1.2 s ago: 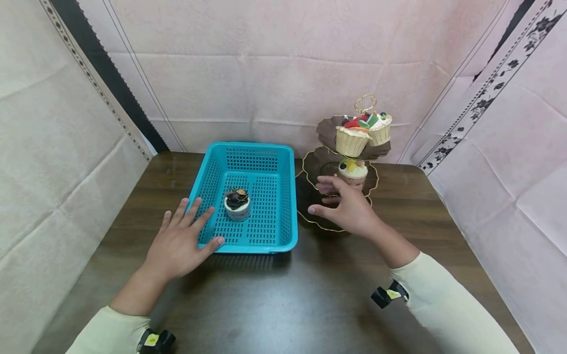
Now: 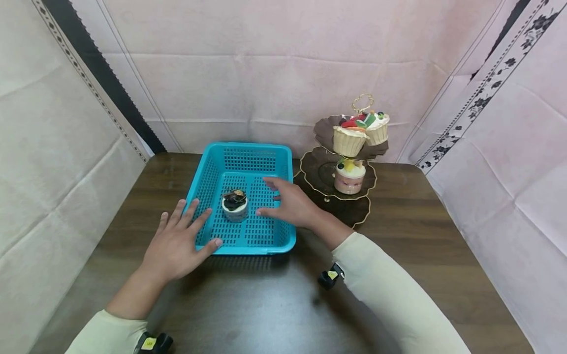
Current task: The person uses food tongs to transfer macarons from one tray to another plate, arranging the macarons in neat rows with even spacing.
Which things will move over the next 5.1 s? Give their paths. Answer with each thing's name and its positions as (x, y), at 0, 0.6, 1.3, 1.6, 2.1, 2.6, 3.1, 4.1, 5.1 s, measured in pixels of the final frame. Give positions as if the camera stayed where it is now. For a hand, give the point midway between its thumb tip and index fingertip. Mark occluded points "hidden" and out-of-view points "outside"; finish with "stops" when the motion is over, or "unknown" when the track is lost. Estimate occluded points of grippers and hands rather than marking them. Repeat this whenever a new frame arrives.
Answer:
small round cake with dark chocolate topping: (235, 206) (235, 206) (235, 206) (235, 206) (234, 205) (234, 205) (232, 203) (257, 196) (320, 213)
right hand: (258, 194) (245, 194) unknown

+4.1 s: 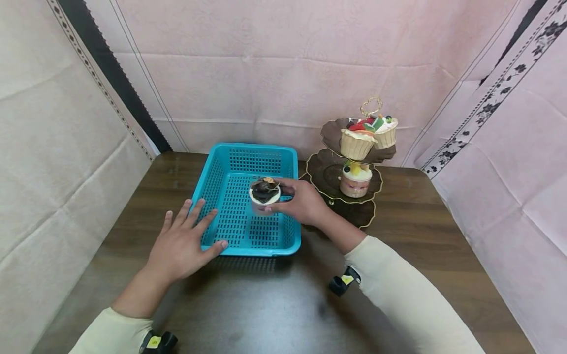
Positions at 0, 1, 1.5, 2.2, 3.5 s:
small round cake with dark chocolate topping: (264, 197) (326, 215) (336, 225) (350, 220) (351, 217)
right hand: (267, 194) (330, 214) (339, 224) (352, 219) (351, 216)

